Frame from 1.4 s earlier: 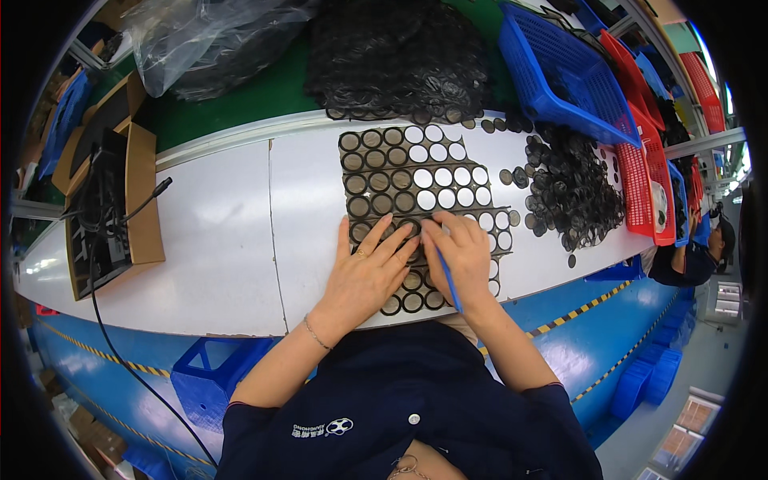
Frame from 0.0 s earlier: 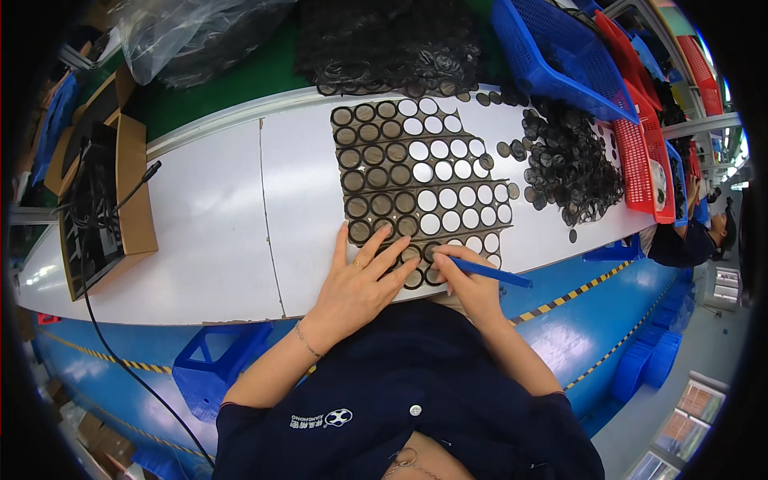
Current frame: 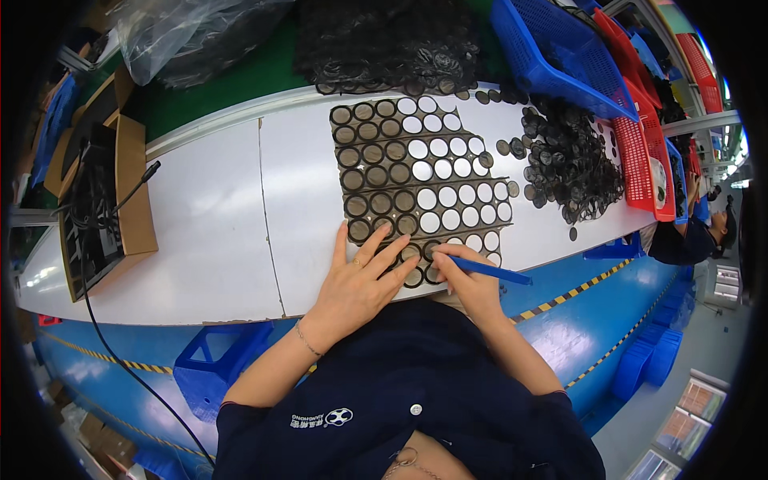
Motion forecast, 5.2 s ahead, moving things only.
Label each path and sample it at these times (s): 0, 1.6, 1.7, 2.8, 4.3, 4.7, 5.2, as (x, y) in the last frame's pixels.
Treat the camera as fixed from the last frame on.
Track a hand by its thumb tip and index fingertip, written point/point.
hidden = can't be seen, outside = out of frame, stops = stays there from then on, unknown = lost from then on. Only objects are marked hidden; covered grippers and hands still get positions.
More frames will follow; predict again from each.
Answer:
blue tweezers: (485, 269) (560, 241) (559, 241) (471, 300) (470, 245) (495, 230) (523, 210)
left hand: (398, 281)/(414, 260) (399, 300)/(420, 281) (397, 300)/(418, 281) (381, 305)/(399, 288) (391, 280)/(396, 250) stops
right hand: (438, 256)/(434, 250) (532, 208)/(540, 194) (521, 214)/(524, 203) (456, 252)/(456, 238) (419, 237)/(413, 231) unknown

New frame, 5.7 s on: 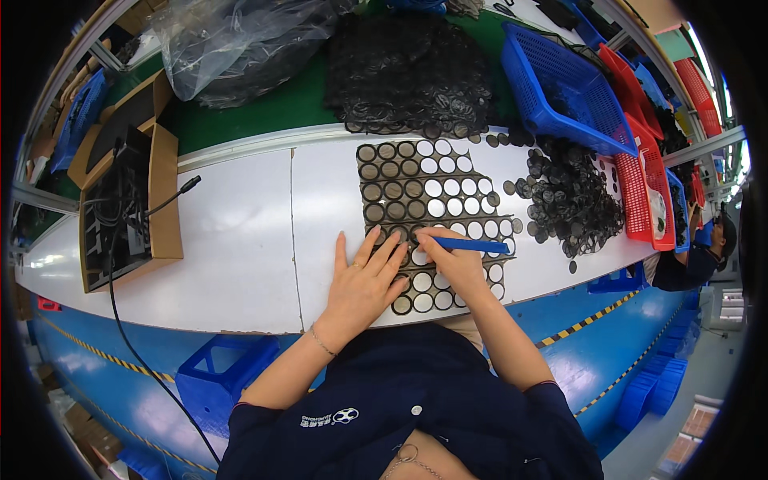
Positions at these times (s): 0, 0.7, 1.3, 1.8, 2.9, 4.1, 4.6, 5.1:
blue tweezers: (464, 244) (512, 216) (461, 215) (518, 195) (460, 192) (450, 170) (466, 156) (449, 148)
left hand: (404, 281)/(403, 247) (398, 264)/(398, 233) unknown
right hand: (422, 237)/(418, 233) (477, 197)/(473, 192) (417, 212)/(416, 207) (479, 179)/(476, 177) (414, 189)/(413, 190) (408, 171)/(406, 170) (423, 146)/(419, 146) (408, 147)/(406, 151)

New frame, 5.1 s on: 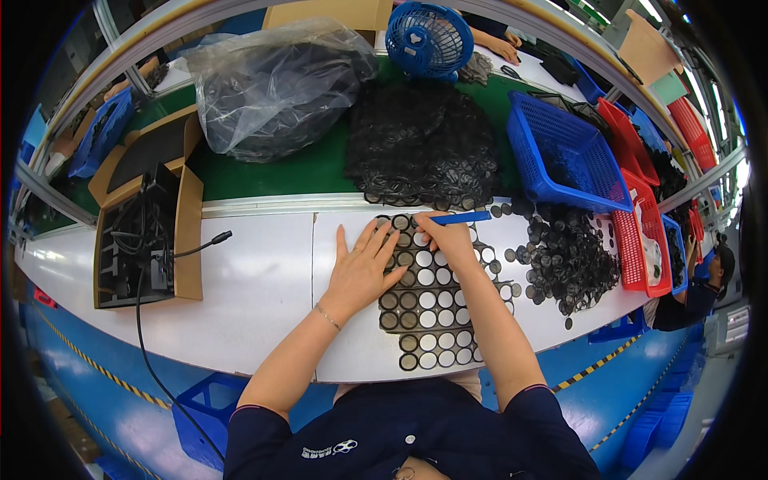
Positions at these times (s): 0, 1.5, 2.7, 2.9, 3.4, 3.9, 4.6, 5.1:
blue tweezers: (456, 218) (574, 251) (463, 240) (460, 223) (445, 228) (444, 228) (457, 243) (448, 245)
left hand: (402, 269)/(394, 233) (399, 268)/(391, 234) (389, 268)/(389, 235) (386, 266)/(384, 230) (388, 264)/(384, 232) (389, 263)/(386, 231) (387, 267)/(393, 250) (386, 267)/(390, 251)
right hand: (419, 217)/(416, 221) (569, 253)/(571, 240) (424, 236)/(419, 234) (422, 212)/(417, 207) (410, 223)/(406, 220) (406, 228)/(405, 224) (417, 236)/(413, 237) (409, 241)/(406, 240)

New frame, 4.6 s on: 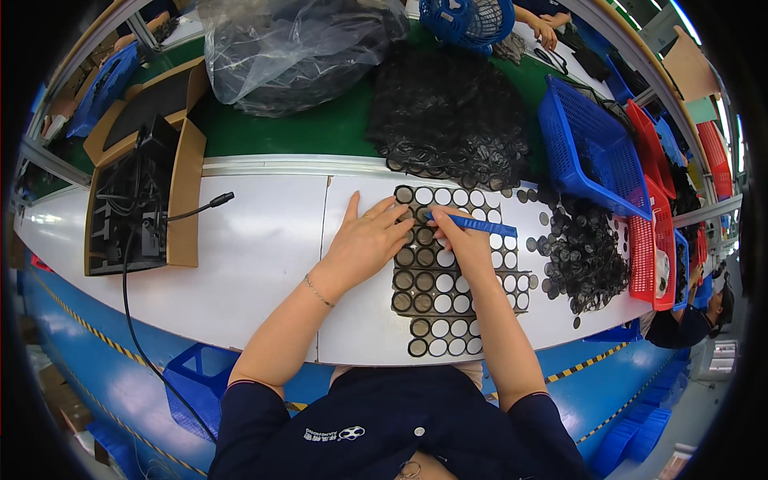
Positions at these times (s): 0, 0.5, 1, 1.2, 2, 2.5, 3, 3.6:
blue tweezers: (478, 224) (469, 225) (537, 239) (482, 250) (458, 252) (571, 251) (585, 252) (629, 252)
left hand: (401, 242)/(408, 224) (399, 242)/(406, 225) (402, 241)/(407, 218) (405, 253)/(411, 225) (406, 257)/(412, 220) (406, 255)/(410, 221) (402, 256)/(408, 220) (398, 255)/(403, 219)
right hand: (436, 212)/(430, 211) (428, 216)/(423, 214) (528, 214)/(531, 203) (439, 239)/(433, 234) (422, 241)/(425, 228) (554, 227)/(557, 220) (574, 231)/(575, 221) (627, 227)/(612, 221)

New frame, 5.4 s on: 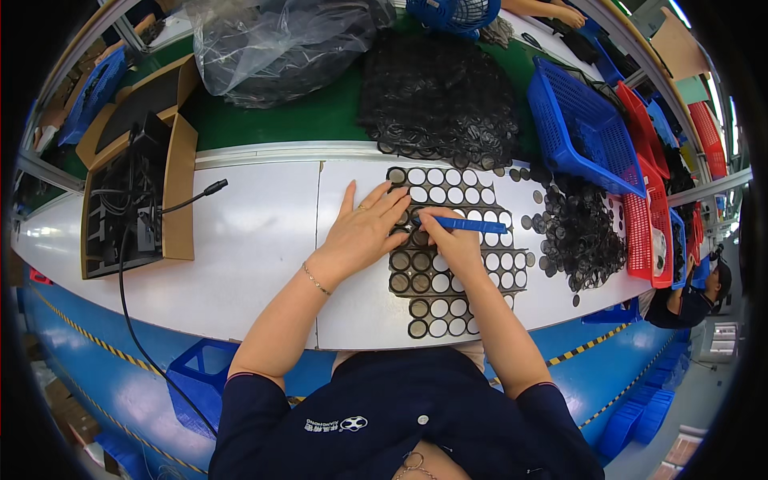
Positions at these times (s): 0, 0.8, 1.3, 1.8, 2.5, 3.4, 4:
blue tweezers: (464, 224) (551, 243) (468, 246) (522, 252) (467, 272) (574, 261) (465, 293)
right hand: (423, 218)/(420, 215) (521, 213)/(520, 207) (423, 237)/(420, 235) (510, 214)/(514, 206) (423, 267)/(416, 259) (558, 231)/(560, 222) (423, 288)/(417, 280)

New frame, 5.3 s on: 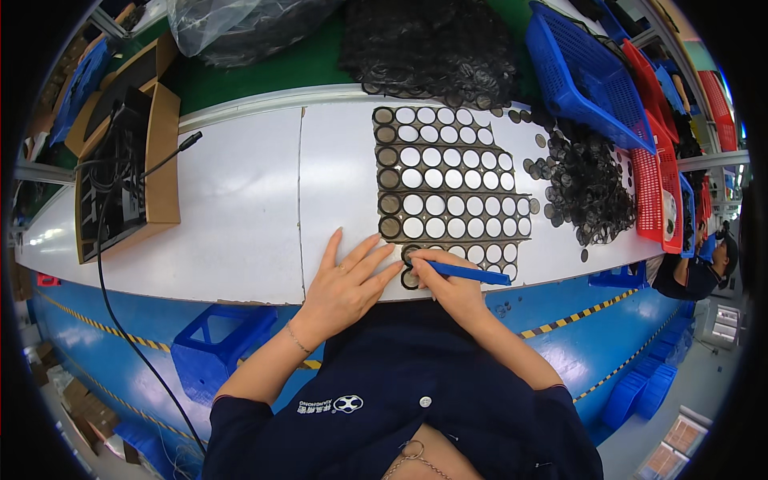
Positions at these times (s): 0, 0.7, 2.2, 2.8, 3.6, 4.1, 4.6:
blue tweezers: (463, 272) (539, 262) (463, 243) (434, 258) (516, 195) (542, 197) (442, 222)
left hand: (380, 282)/(397, 264) (375, 288)/(393, 274) (358, 260)/(375, 243) (362, 254)/(377, 240) (361, 252)/(376, 242) (355, 248)/(372, 232) (357, 237)/(376, 219)
right hand: (415, 264)/(412, 256) (499, 235)/(494, 224) (416, 234)/(410, 223) (394, 243)/(391, 227) (494, 172)/(489, 160) (498, 175)/(494, 167) (396, 218)/(394, 207)

